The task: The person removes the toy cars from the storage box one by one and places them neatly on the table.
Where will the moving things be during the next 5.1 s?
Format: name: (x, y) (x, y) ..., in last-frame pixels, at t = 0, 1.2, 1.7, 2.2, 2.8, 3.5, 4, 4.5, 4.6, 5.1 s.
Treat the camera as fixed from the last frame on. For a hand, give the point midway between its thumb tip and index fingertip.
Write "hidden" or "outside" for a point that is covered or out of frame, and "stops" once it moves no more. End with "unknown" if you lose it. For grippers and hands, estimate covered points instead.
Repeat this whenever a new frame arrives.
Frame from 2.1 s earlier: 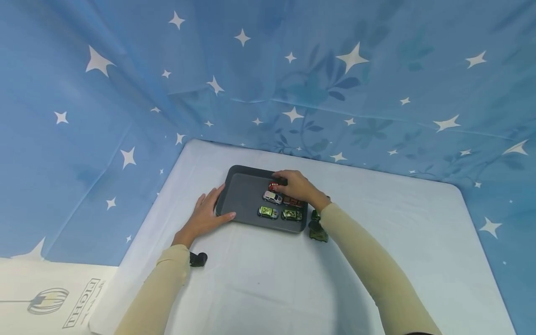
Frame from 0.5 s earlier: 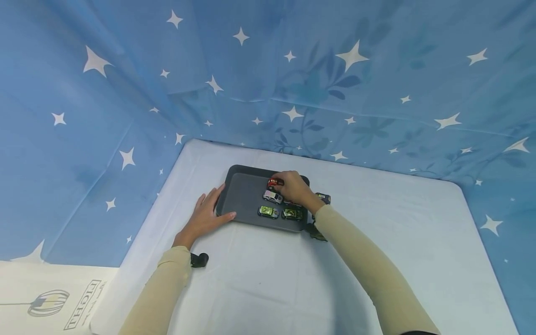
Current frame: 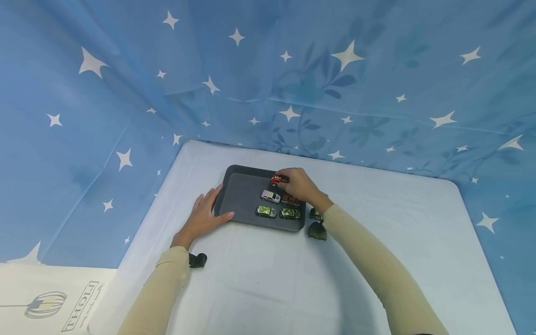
red toy car: (281, 179) (329, 178) (344, 185) (351, 192) (349, 201) (347, 203) stops
right hand: (279, 180) (329, 179) (344, 186) (352, 193) (351, 203) (349, 205) (348, 203) (347, 193) (346, 191) (337, 184)

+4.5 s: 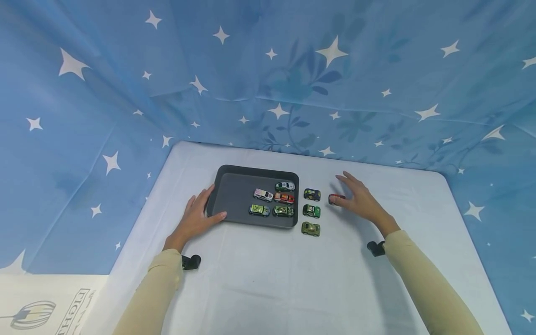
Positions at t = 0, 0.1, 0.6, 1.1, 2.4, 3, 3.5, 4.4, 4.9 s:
right hand: (338, 188) (337, 187) (328, 180) (314, 175) (265, 179) (261, 189) (261, 194) (261, 195) (264, 191)

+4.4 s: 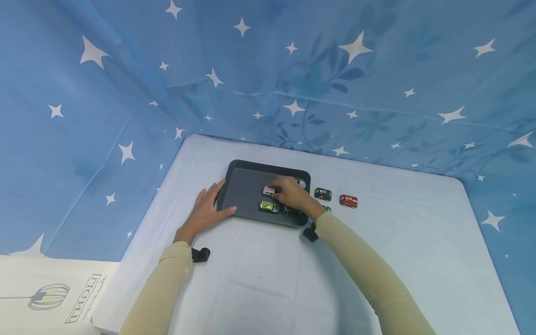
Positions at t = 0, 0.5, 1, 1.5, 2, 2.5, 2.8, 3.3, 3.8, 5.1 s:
white and pink toy car: (271, 192) (275, 188) (293, 184) (317, 186) (332, 190) (347, 198) (352, 202) (352, 206) (351, 211) (349, 215)
right hand: (272, 192) (276, 189) (293, 185) (315, 187) (332, 192) (347, 200) (353, 204) (355, 208) (354, 212) (353, 217)

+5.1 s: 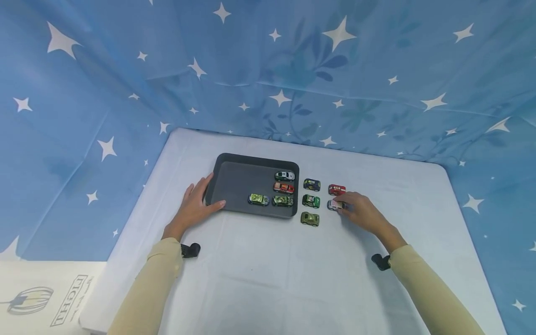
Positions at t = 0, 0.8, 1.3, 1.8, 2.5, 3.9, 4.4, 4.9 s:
right hand: (341, 207) (338, 198) (328, 190) (314, 185) (296, 182) (261, 197) (259, 206) (259, 209)

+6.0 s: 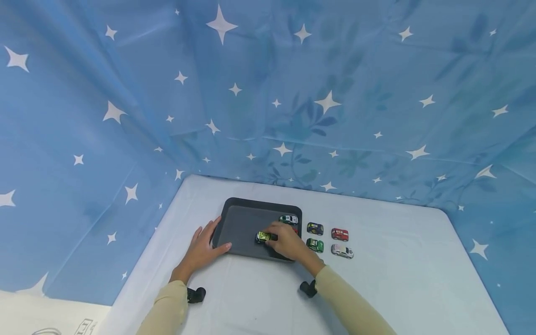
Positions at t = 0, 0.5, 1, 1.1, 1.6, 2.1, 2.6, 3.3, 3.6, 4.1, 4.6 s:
lime green toy car: (265, 237) (276, 236) (288, 233) (290, 234) (304, 236) (322, 242) (333, 249) (345, 261) (345, 263) stops
right hand: (267, 239) (277, 238) (288, 236) (290, 235) (304, 238) (323, 244) (338, 251) (348, 263) (348, 266) (348, 267) (350, 261)

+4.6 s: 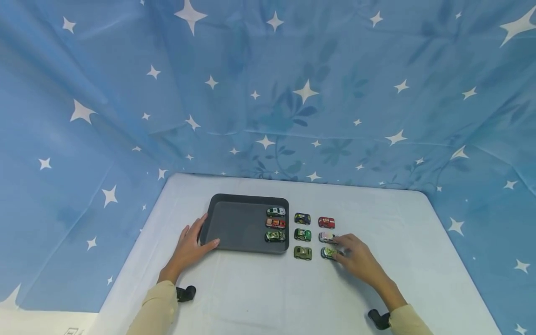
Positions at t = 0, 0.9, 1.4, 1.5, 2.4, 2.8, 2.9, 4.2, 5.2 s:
right hand: (336, 249) (316, 223) (297, 211) (294, 210) (275, 206) (276, 209) stops

